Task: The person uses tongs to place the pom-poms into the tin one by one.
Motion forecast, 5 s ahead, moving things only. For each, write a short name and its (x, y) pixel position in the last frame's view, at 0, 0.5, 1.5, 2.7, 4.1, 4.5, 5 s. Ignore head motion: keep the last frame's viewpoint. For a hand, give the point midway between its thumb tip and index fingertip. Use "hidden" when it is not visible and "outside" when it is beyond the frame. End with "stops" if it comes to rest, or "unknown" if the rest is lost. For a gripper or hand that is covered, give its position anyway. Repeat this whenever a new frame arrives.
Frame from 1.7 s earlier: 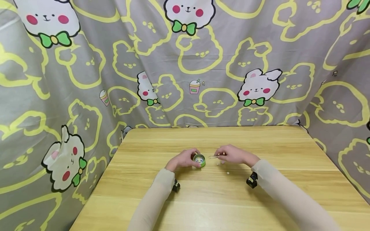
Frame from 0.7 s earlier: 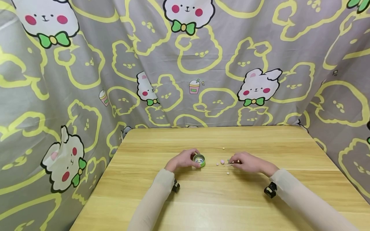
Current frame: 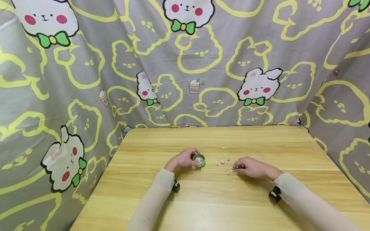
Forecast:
small metal tongs: (236, 169) (236, 170) (235, 164) (224, 152) (208, 152) stops
small white pom-pom: (228, 173) (228, 173) (227, 166) (217, 153) (200, 155) (199, 156) hidden
right hand: (235, 172) (236, 173) (235, 166) (224, 153) (207, 154) stops

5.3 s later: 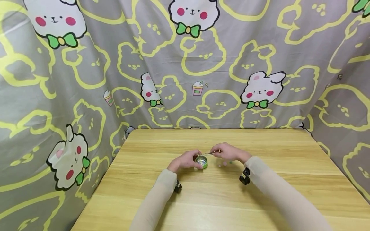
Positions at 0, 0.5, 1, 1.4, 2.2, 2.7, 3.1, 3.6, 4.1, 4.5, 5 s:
small metal tongs: (212, 153) (225, 153) (233, 157) (237, 160) (238, 160) (237, 160) (238, 160) (235, 156) (226, 152) (218, 151) (211, 154)
green pom-pom: (230, 162) (230, 162) (230, 162) (230, 162) (230, 162) (230, 162) (231, 162) (228, 157) (219, 153) (211, 153) (204, 156)
right hand: (212, 155) (225, 156) (234, 159) (238, 162) (239, 162) (239, 162) (239, 162) (236, 159) (226, 154) (218, 153) (211, 156)

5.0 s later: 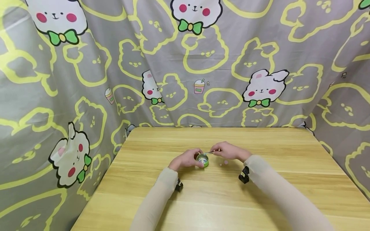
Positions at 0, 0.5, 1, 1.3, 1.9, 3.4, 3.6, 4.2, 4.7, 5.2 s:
small metal tongs: (213, 152) (211, 153) (215, 152) (222, 153) (233, 157) (234, 160) (234, 160) (234, 158) (231, 154) (222, 151)
large pink pom-pom: (226, 162) (226, 162) (226, 162) (226, 162) (226, 162) (226, 162) (226, 162) (226, 160) (223, 156) (213, 153)
right hand: (212, 154) (210, 155) (214, 155) (222, 155) (233, 159) (235, 162) (235, 161) (236, 159) (232, 156) (223, 153)

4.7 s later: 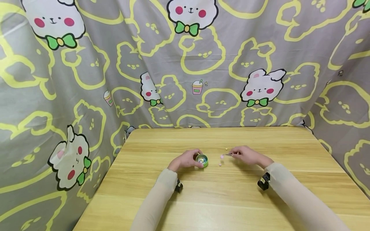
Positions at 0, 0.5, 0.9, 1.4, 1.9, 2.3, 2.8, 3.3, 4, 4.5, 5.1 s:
small metal tongs: (230, 154) (221, 151) (214, 152) (212, 153) (212, 152) (216, 152) (223, 155) (228, 160) stops
large pink pom-pom: (222, 156) (212, 153) (206, 154) (204, 156) (202, 161) (202, 161) (202, 161) (202, 161) hidden hidden hidden
right hand: (231, 156) (222, 153) (215, 153) (212, 155) (212, 155) (216, 154) (223, 158) (228, 163) stops

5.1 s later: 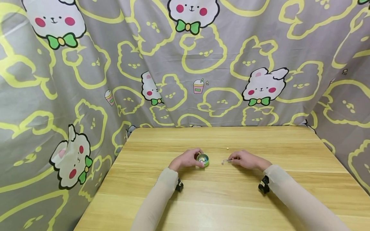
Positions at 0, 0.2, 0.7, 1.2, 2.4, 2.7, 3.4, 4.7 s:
small metal tongs: (230, 160) (230, 158) (228, 154) (223, 151) (211, 153) (211, 154) (216, 150) (236, 146)
small pink pom-pom: (223, 162) (222, 160) (220, 155) (215, 154) (204, 156) (203, 156) hidden hidden
right hand: (230, 162) (230, 160) (228, 156) (223, 154) (212, 156) (211, 156) (216, 153) (237, 148)

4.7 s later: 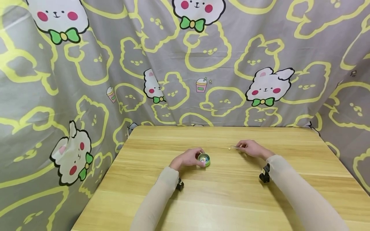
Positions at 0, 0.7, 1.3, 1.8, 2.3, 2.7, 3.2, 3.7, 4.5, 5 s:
small metal tongs: (238, 147) (237, 147) (236, 149) (237, 148) (237, 148) (236, 149) (229, 149) (219, 153) (216, 156) (218, 156)
small yellow pom-pom: (230, 148) (230, 148) (230, 148) (230, 148) (229, 150) (228, 151) (220, 151) (212, 155) (207, 157) hidden
right hand: (239, 149) (238, 149) (238, 150) (238, 150) (239, 150) (237, 151) (230, 151) (220, 155) stops

